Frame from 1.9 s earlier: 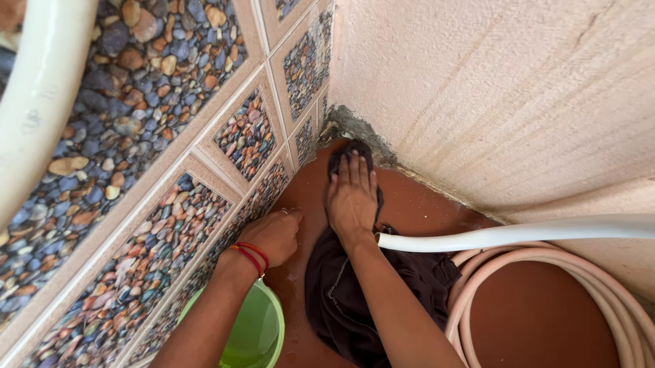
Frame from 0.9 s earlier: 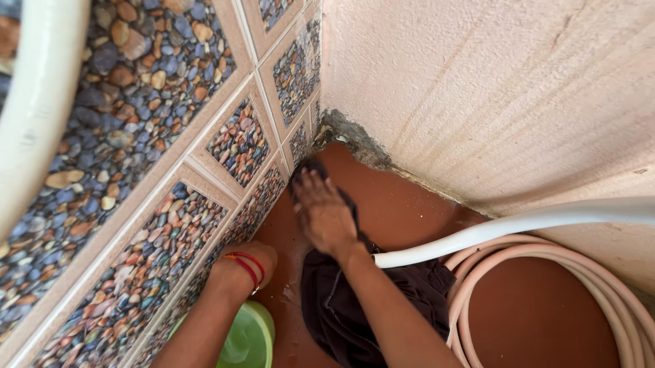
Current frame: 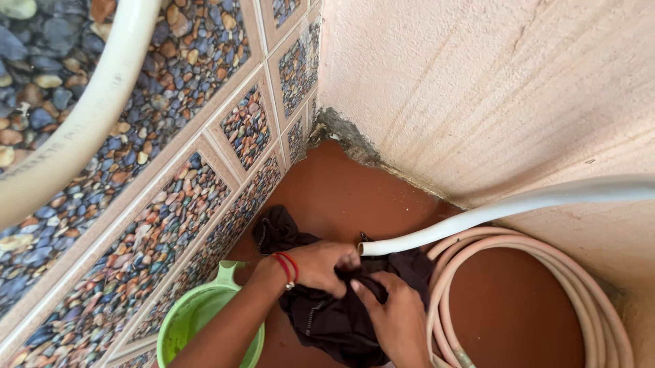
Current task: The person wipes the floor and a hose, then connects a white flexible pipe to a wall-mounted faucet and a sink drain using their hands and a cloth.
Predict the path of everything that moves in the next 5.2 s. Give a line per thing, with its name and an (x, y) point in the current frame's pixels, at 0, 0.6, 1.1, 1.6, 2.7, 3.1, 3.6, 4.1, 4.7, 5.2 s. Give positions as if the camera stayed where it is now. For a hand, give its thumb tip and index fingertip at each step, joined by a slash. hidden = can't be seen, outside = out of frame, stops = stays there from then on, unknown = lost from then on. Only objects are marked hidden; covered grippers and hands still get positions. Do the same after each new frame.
dark brown cloth: (338, 302) (319, 293) (338, 297) (335, 284) (349, 295) (334, 302) (332, 282) (322, 278) (329, 301) (334, 276)
white flexible pipe: (501, 209) (501, 209) (501, 209) (501, 209) (531, 196) (535, 180) (491, 177) (488, 186) (480, 185) (480, 185)
left hand: (343, 293)/(353, 266) (324, 221)/(292, 237) (330, 265)/(329, 253) (354, 244)/(354, 242) (329, 261)/(324, 251) (334, 239)/(341, 227) (323, 204)/(326, 187) (320, 186)/(317, 187) (341, 291)/(322, 268) (309, 258)/(309, 261)
right hand: (359, 287)/(376, 283) (388, 291)/(385, 305) (380, 321)/(354, 278) (343, 282)/(363, 238) (412, 235)/(411, 210) (369, 231)/(378, 206) (343, 221)/(361, 187) (324, 198)/(322, 174) (316, 242)/(297, 220) (321, 184)/(351, 175)

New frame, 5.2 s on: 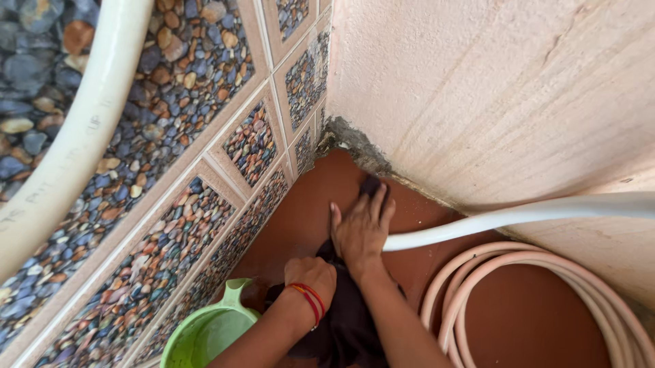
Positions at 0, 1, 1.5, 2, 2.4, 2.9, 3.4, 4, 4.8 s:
dark brown cloth: (346, 307) (344, 353) outside outside (374, 360) (385, 346) (379, 356) outside outside
white flexible pipe: (507, 216) (530, 218) (584, 220) (603, 239) (590, 245) (609, 247) (626, 244) outside (637, 295)
left hand: (319, 285)/(319, 288) (388, 267)/(383, 249) (379, 278)/(380, 261) (360, 301)/(358, 295) (337, 298)/(341, 294) (329, 280)/(336, 274) (341, 276)/(332, 256) (345, 294)/(354, 262) (363, 263)/(347, 232)
right hand: (333, 206)/(366, 196) (297, 265)/(293, 243) (409, 317)/(410, 292) (384, 312)/(379, 288) (482, 293)/(444, 257) (455, 296)/(433, 274) (345, 308)/(338, 274) (349, 301)/(354, 270) (399, 233)/(399, 218)

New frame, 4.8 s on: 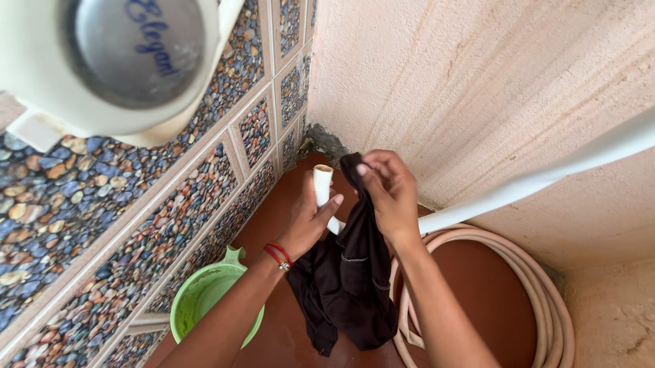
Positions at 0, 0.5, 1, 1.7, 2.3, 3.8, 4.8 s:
dark brown cloth: (346, 276) (340, 274) (337, 271) (333, 284) (330, 284) (327, 285) (336, 279)
white flexible pipe: (496, 198) (495, 202) (489, 194) (475, 192) (475, 205) (465, 196) (494, 183)
left hand: (339, 198)/(327, 181) (338, 200)/(331, 182) (328, 204)/(328, 192) (325, 205)/(321, 202) (337, 215)/(337, 209) (293, 163)/(321, 167) (264, 178)/(276, 200)
right hand: (362, 167)/(362, 158) (349, 205)/(333, 177) (359, 205)/(340, 191) (352, 222)/(332, 212) (343, 206)/(345, 211) (304, 221)/(308, 184) (365, 246)/(374, 233)

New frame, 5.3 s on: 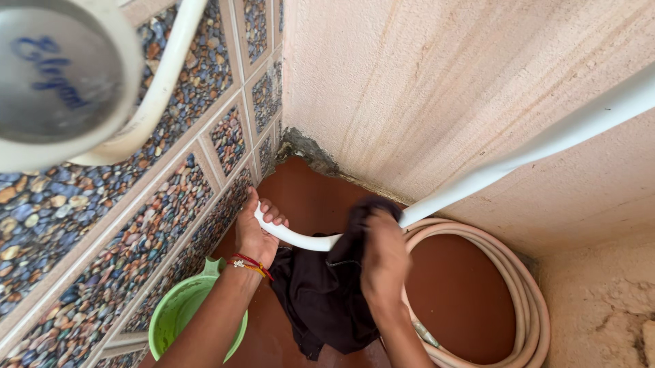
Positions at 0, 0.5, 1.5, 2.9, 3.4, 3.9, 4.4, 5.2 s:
dark brown cloth: (325, 286) (312, 300) (332, 293) (320, 279) (319, 283) (321, 295) (322, 307) (339, 305)
white flexible pipe: (476, 180) (451, 206) (449, 197) (437, 205) (431, 198) (456, 191) (483, 199) (476, 183)
left hand: (246, 187)/(260, 213) (240, 190)/(253, 213) (258, 210)/(267, 221) (279, 206)/(308, 208) (286, 216)/(301, 211) (312, 227)/(308, 206) (337, 243)/(319, 216) (321, 235)/(318, 211)
right hand: (373, 226)/(371, 217) (311, 240)/(311, 228) (398, 247)/(404, 230) (308, 262)/(297, 237) (307, 249)/(301, 228) (321, 229)/(310, 214) (334, 242)/(327, 228) (320, 227)/(317, 220)

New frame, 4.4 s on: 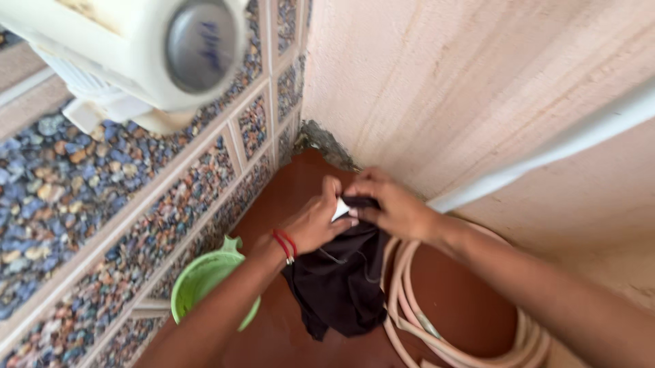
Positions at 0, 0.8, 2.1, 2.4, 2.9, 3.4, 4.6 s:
dark brown cloth: (338, 271) (354, 270) (344, 274) (347, 273) (342, 274) (339, 273) (332, 244)
white flexible pipe: (491, 182) (500, 169) (467, 183) (462, 181) (448, 188) (442, 181) (409, 156)
left hand: (353, 218)/(338, 193) (338, 210)/(336, 190) (328, 199)/(314, 218) (328, 193)/(319, 214) (321, 191)/(317, 211) (312, 192)/(314, 212) (349, 248)/(320, 204)
right hand: (352, 214)/(345, 201) (340, 199)/(337, 193) (348, 223)/(347, 218) (345, 216)/(335, 216) (339, 223)/(328, 210) (335, 225)/(323, 215) (313, 174)/(314, 149)

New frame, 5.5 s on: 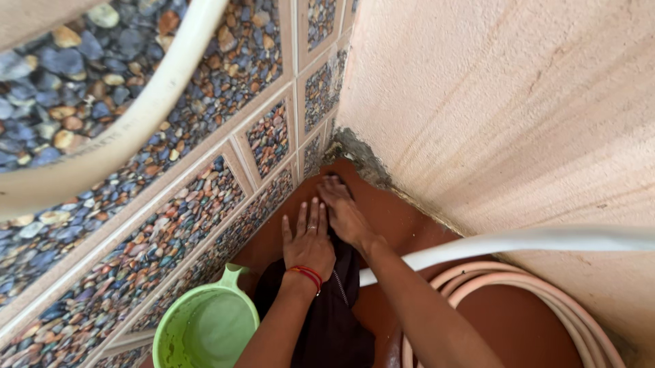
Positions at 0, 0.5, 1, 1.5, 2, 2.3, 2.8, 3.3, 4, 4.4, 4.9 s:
dark brown cloth: (327, 296) (327, 292) (306, 286) (317, 269) (306, 288) (307, 280) (306, 293) (308, 303) (310, 297) (319, 281) (321, 281)
white flexible pipe: (501, 242) (501, 242) (501, 242) (501, 242) (501, 242) (501, 242) (501, 242) (501, 242) (501, 242) (501, 242) (519, 249)
left hand: (325, 241)/(320, 204) (325, 231)/(322, 200) (351, 255)/(335, 226) (329, 218)/(323, 188) (333, 247)/(328, 216) (330, 236)/(317, 203) (336, 265)/(334, 233) (316, 250)/(303, 223) (330, 240)/(329, 212) (352, 239)/(357, 215) (307, 260)/(296, 231)
right hand: (334, 213)/(320, 186) (332, 204)/(327, 174) (344, 214)/(337, 199) (334, 191)/(330, 170) (350, 218)/(338, 191) (329, 197)/(317, 168) (360, 237)/(345, 209) (318, 218)/(308, 192) (338, 209)/(331, 180) (378, 221)/(381, 189) (356, 293)/(354, 266)

